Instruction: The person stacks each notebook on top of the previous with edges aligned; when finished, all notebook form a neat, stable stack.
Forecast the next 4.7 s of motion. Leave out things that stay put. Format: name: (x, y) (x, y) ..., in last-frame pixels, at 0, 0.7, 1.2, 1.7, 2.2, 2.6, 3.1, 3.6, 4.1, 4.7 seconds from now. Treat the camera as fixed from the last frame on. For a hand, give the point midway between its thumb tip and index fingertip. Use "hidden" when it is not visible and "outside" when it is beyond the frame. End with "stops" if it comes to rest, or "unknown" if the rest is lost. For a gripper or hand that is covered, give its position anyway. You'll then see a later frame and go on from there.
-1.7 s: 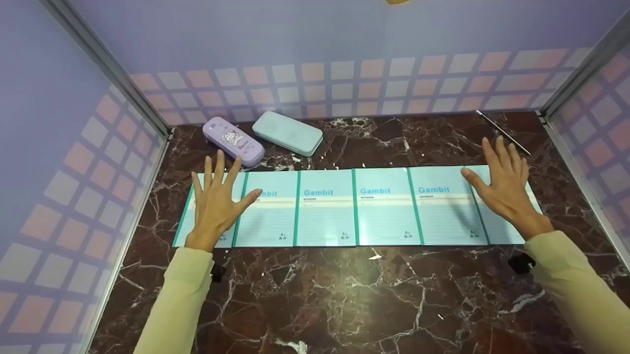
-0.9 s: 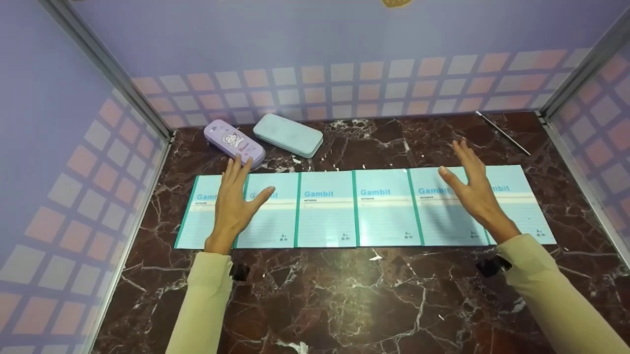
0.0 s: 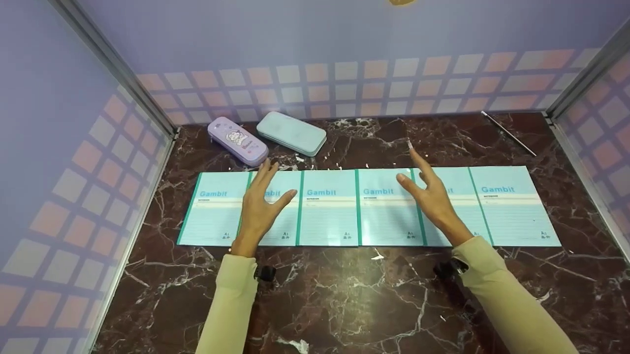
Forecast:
light blue Gambit notebook: (328, 207) (328, 207) (328, 207) (328, 207) (328, 208) (328, 209) (328, 211) (327, 216) stops
left hand: (283, 173) (295, 184) (299, 191) (305, 199) (306, 202) (305, 203) (305, 206) (305, 211) (305, 215) (298, 232)
right hand: (401, 159) (368, 178) (352, 192) (349, 198) (348, 199) (348, 200) (348, 204) (348, 208) (349, 212) (350, 229)

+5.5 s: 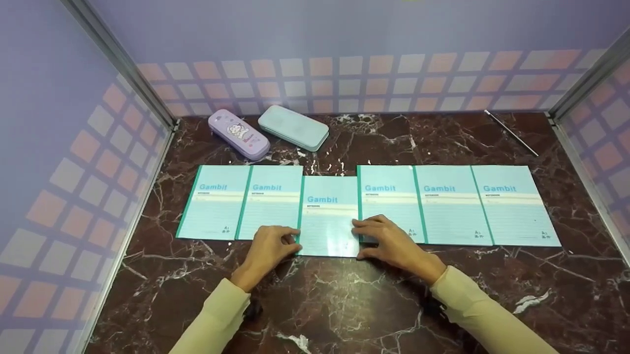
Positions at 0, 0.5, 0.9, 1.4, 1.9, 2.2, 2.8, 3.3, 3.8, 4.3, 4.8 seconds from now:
light blue Gambit notebook: (329, 216) (329, 216) (328, 216) (329, 215) (329, 212) (331, 207) (335, 201) (341, 193) (355, 190) (371, 190) (381, 192)
left hand: (299, 236) (294, 237) (293, 236) (295, 232) (295, 223) (297, 220) (303, 217) (308, 213) (321, 212) (337, 214) (348, 216)
right hand: (351, 239) (350, 239) (350, 239) (351, 239) (354, 235) (359, 222) (362, 216) (369, 212) (383, 210) (399, 210) (409, 212)

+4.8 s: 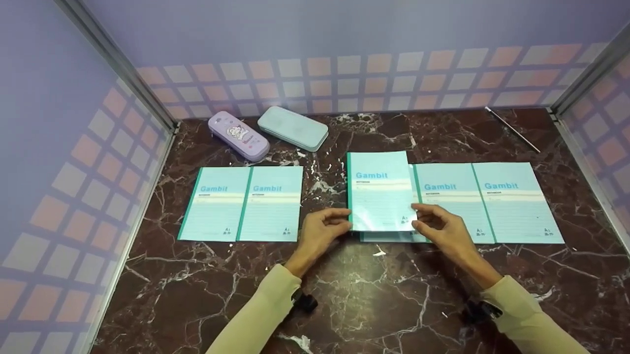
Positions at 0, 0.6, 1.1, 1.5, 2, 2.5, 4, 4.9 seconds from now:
light blue Gambit notebook: (381, 191) (390, 195) (392, 198) (392, 199) (390, 200) (389, 201) (388, 201) (378, 204)
left hand: (348, 215) (358, 219) (360, 222) (361, 223) (360, 225) (360, 225) (360, 224) (347, 227)
right hand: (409, 211) (416, 213) (417, 217) (417, 220) (416, 223) (414, 225) (413, 227) (402, 231)

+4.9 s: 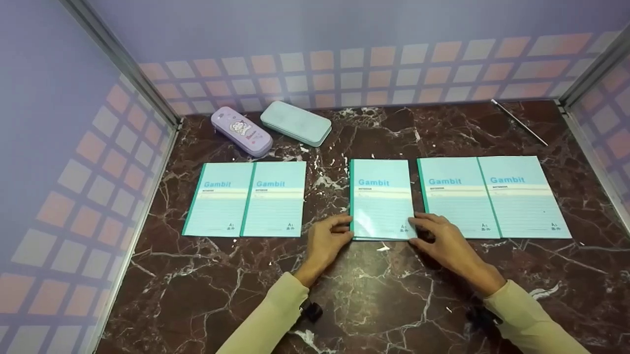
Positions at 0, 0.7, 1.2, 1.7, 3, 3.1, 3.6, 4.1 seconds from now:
light blue Gambit notebook: (382, 199) (382, 199) (382, 197) (382, 189) (379, 172) stops
left hand: (350, 222) (350, 226) (350, 225) (350, 215) (348, 198) (348, 198) (342, 195) (306, 189)
right hand: (406, 226) (408, 226) (407, 224) (406, 215) (405, 196) (405, 196) (389, 191) (353, 196)

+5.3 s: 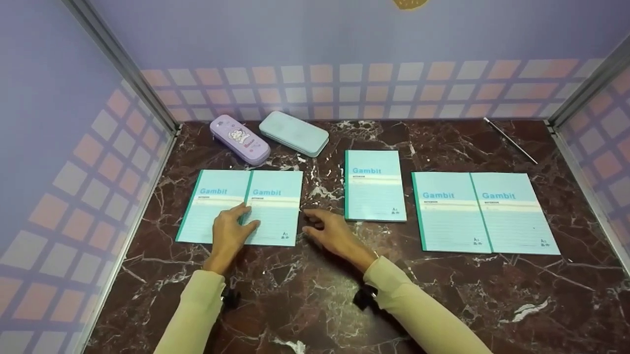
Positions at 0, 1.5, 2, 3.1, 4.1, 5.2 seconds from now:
light blue Gambit notebook: (272, 207) (279, 207) (279, 205) (281, 204) (302, 190) (342, 178)
left hand: (251, 211) (247, 208) (246, 206) (246, 206) (266, 207) (307, 193)
right hand: (300, 216) (304, 222) (305, 223) (308, 214) (326, 202) (366, 192)

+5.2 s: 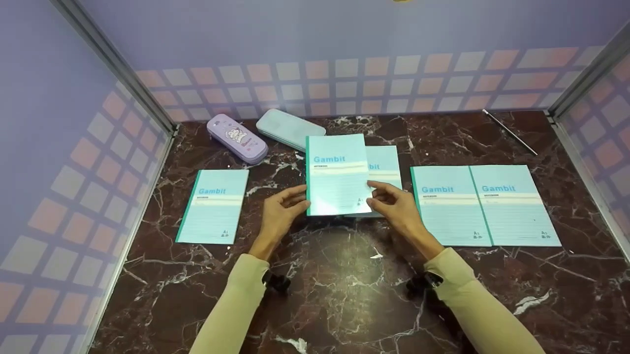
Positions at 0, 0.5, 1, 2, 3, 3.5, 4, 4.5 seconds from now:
light blue Gambit notebook: (339, 175) (354, 174) (363, 176) (373, 179) stops
left hand: (305, 191) (321, 189) (332, 190) (343, 191) (345, 199) (343, 205) stops
right hand: (364, 188) (378, 189) (388, 190) (397, 192) (397, 197) (396, 203) stops

